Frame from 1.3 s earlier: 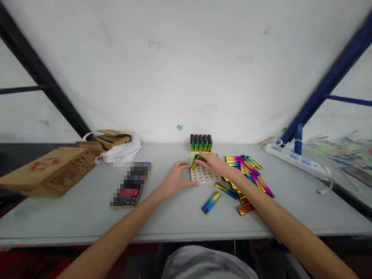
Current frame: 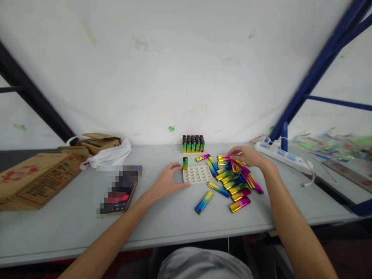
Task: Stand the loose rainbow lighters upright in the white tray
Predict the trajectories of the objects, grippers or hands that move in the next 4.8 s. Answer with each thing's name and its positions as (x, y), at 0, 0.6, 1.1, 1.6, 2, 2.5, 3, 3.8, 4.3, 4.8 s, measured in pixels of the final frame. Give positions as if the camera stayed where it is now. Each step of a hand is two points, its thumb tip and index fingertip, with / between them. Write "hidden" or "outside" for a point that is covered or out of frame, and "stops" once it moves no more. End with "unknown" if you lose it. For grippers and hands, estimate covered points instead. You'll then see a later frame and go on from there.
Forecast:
green-yellow lighter: hidden hidden (219, 163) (200, 157) (203, 159) (199, 163) (192, 163) stops
green-yellow lighter: hidden hidden hidden hidden hidden hidden hidden (223, 169) (210, 157) (205, 159)
right hand: (231, 156)/(230, 156) (231, 178)/(229, 178) (224, 167)/(220, 163) (197, 153)/(197, 158) (198, 157)/(206, 166) (195, 158)/(199, 165) (191, 164)/(196, 166) (225, 172)/(221, 169) (208, 149)/(208, 156) unknown

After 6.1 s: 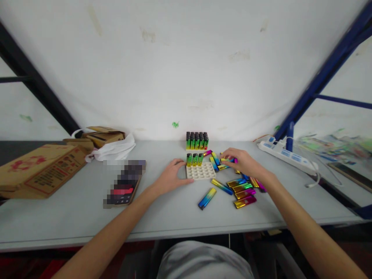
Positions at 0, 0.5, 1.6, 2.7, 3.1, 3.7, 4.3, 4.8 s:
green-yellow lighter: hidden hidden (234, 169) (212, 156) (206, 157) stops
green-yellow lighter: hidden hidden hidden (249, 158) (249, 158) (249, 158) (248, 157) (226, 149)
right hand: (222, 162)/(218, 160) (237, 164)/(234, 162) (239, 166)/(234, 162) (210, 152)/(208, 157) (205, 156)/(207, 159) (209, 161)/(208, 157) (245, 155)/(243, 154) (219, 145)/(222, 155)

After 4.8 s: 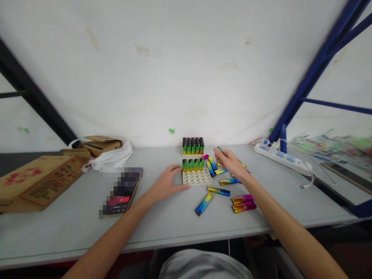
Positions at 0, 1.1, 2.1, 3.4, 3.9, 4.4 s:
green-yellow lighter: (221, 153) (207, 163) (206, 164) (206, 164) hidden hidden
blue-yellow lighter: hidden hidden (240, 175) (206, 157) (206, 158) (204, 164)
right hand: (214, 149)/(218, 159) (206, 160)/(209, 163) (241, 175)/(238, 170) (206, 154)/(205, 156) (203, 157)/(205, 165) (198, 164)/(204, 172)

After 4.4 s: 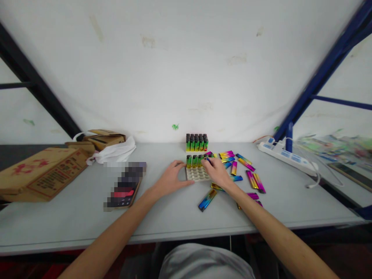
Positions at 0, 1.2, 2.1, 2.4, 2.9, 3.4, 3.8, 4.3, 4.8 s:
blue-yellow lighter: (209, 160) (190, 165) stops
blue-yellow lighter: (208, 200) (208, 200) (206, 160) (208, 164) (202, 162) (196, 162) stops
blue-yellow lighter: hidden hidden hidden hidden hidden hidden hidden (227, 159) (229, 150)
right hand: (201, 160)/(208, 169) (191, 167)/(197, 170) (201, 163)/(201, 164) (199, 161)/(208, 171) (199, 163)/(202, 169) (194, 164)/(198, 166) (195, 166)/(198, 165) (228, 157)/(225, 158) (230, 152)/(227, 150)

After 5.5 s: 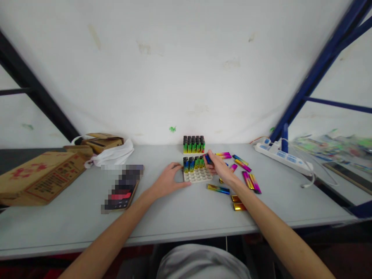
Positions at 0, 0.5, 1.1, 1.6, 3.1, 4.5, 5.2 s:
blue-yellow lighter: (208, 160) (210, 162) (208, 163) (201, 165) (196, 164) stops
right hand: (207, 152)/(208, 163) (207, 156)/(210, 166) (205, 155)/(209, 166) (200, 162)/(202, 162) (212, 160)/(213, 156) (210, 153)/(219, 163) (206, 156)/(212, 165)

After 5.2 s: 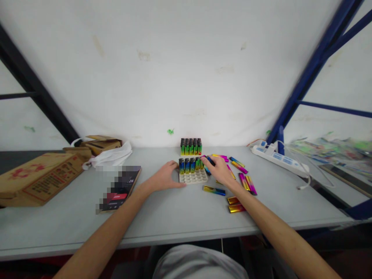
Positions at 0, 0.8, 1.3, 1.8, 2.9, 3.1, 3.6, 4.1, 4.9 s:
blue-yellow lighter: (211, 161) (210, 159) (204, 164) (199, 164) stops
blue-yellow lighter: (207, 169) (207, 169) hidden hidden (210, 166) (215, 157) (214, 159) (213, 162) (212, 164)
right hand: (202, 158)/(208, 167) (204, 157)/(207, 164) (203, 161)/(207, 167) (198, 167)/(203, 166) (211, 167)/(210, 164) (214, 157)/(214, 152) (213, 150)/(210, 152) (211, 154)/(213, 166) (209, 157)/(211, 168)

